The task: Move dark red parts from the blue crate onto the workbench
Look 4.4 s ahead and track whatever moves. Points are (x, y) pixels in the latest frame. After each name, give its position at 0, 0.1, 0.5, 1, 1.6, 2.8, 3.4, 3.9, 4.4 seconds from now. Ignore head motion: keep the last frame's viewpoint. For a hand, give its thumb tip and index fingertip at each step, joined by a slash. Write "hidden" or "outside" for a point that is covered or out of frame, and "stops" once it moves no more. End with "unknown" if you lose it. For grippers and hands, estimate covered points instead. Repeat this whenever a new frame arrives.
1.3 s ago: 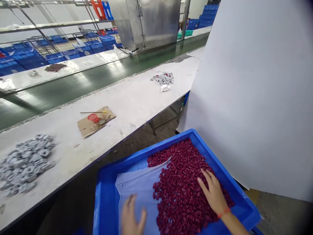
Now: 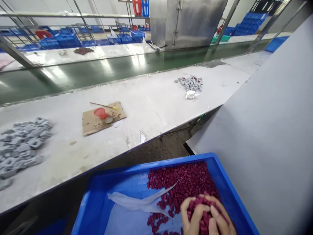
handful of dark red parts: (203, 214) (202, 186) (163, 98) (164, 102) (164, 102) (164, 102) hidden hidden hidden
handful of dark red parts: hidden hidden hidden hidden (190, 191) (172, 111) (161, 107) (157, 93) hidden
right hand: (208, 196)/(208, 199) (208, 170)/(205, 168) (167, 88)/(167, 90) (188, 79)/(173, 88) (194, 175)/(197, 169) (180, 96)/(176, 98) (161, 112)/(168, 99) (161, 92)/(166, 87) (208, 214)/(215, 209)

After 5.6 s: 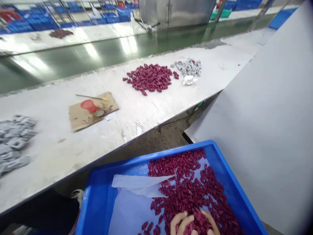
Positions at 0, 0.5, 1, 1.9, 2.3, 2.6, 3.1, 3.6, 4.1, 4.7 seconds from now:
handful of dark red parts: hidden (154, 87) (152, 93) hidden hidden hidden hidden hidden hidden hidden
handful of dark red parts: hidden hidden hidden (181, 211) (177, 222) (178, 234) (157, 96) (151, 94) (159, 86) hidden

